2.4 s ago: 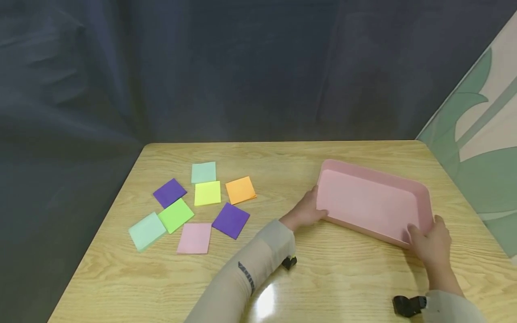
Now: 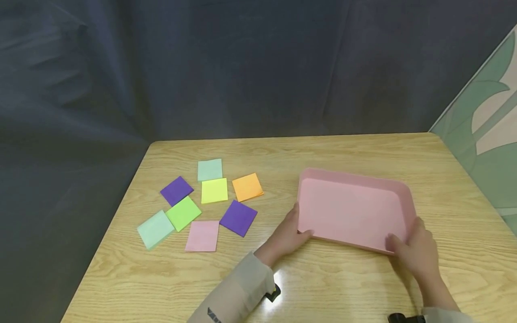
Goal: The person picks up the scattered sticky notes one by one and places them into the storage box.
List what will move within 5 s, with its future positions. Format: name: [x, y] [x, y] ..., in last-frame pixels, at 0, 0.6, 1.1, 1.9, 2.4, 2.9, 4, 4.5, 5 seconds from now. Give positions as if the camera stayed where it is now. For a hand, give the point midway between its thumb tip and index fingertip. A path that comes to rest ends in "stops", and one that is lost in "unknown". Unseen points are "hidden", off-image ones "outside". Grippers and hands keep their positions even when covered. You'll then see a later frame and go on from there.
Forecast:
pink plastic storage tray: [356, 211] [343, 216] [334, 217] [321, 220] [316, 222] stops
left hand: [310, 215] [297, 222] [291, 226] [278, 233] [273, 234] [272, 234] [252, 218] [253, 214] [257, 217]
right hand: [407, 230] [394, 233] [389, 229] [377, 228] [377, 228] [381, 231] stops

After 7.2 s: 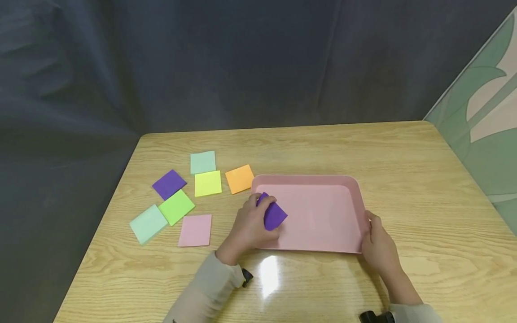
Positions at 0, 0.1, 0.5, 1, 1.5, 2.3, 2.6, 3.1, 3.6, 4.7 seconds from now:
purple sticky note pad: [270, 212] [273, 213] [282, 217] [292, 220] [300, 224] [312, 227] [318, 229] [327, 232] stops
left hand: [282, 215] [285, 215] [295, 220] [305, 225] [311, 228] [323, 232] [330, 234] [340, 236] [344, 237] [297, 215]

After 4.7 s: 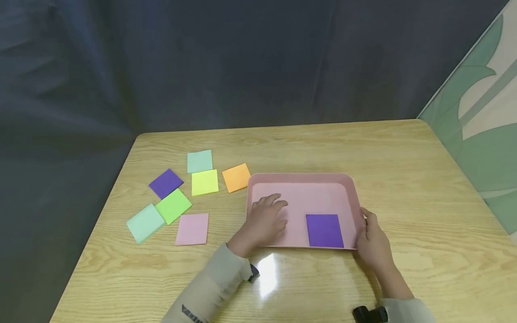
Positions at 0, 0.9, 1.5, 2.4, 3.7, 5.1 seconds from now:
pink sticky note pad: [192, 229] [192, 229] [192, 229] [198, 227] [227, 220] [288, 220]
left hand: [293, 212] [230, 210] [212, 216] [213, 221] [238, 208] [303, 218]

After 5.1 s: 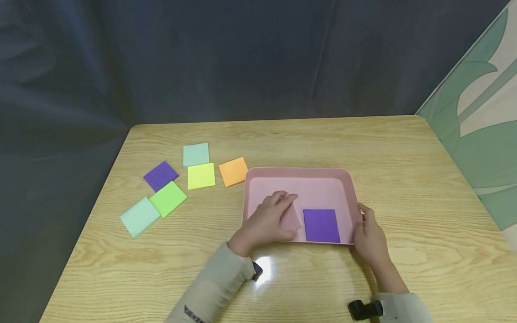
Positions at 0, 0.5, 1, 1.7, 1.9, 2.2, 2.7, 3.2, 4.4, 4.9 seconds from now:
pink sticky note pad: [286, 216] [307, 216] [324, 222] [332, 224] [331, 225] [326, 225] [324, 227] stops
left hand: [301, 213] [321, 213] [333, 221] [346, 224] [346, 226] [342, 229] [343, 229] [315, 218] [199, 200] [164, 207]

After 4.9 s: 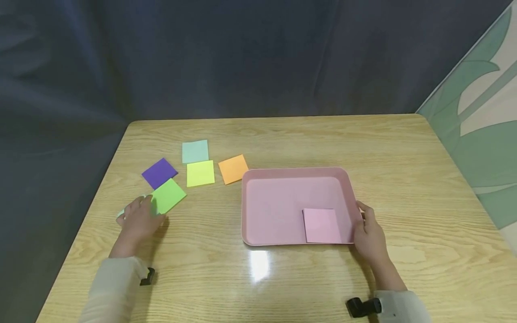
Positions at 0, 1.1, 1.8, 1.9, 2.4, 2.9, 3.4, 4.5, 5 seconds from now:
mint green sticky note pad: [138, 214] [144, 215] [153, 220] [155, 221] [159, 221] [165, 216] [202, 208] [266, 206] [289, 212]
left hand: [163, 205] [161, 209] [167, 210] [167, 211] [170, 213] [178, 206] [216, 198] [280, 202] [304, 211]

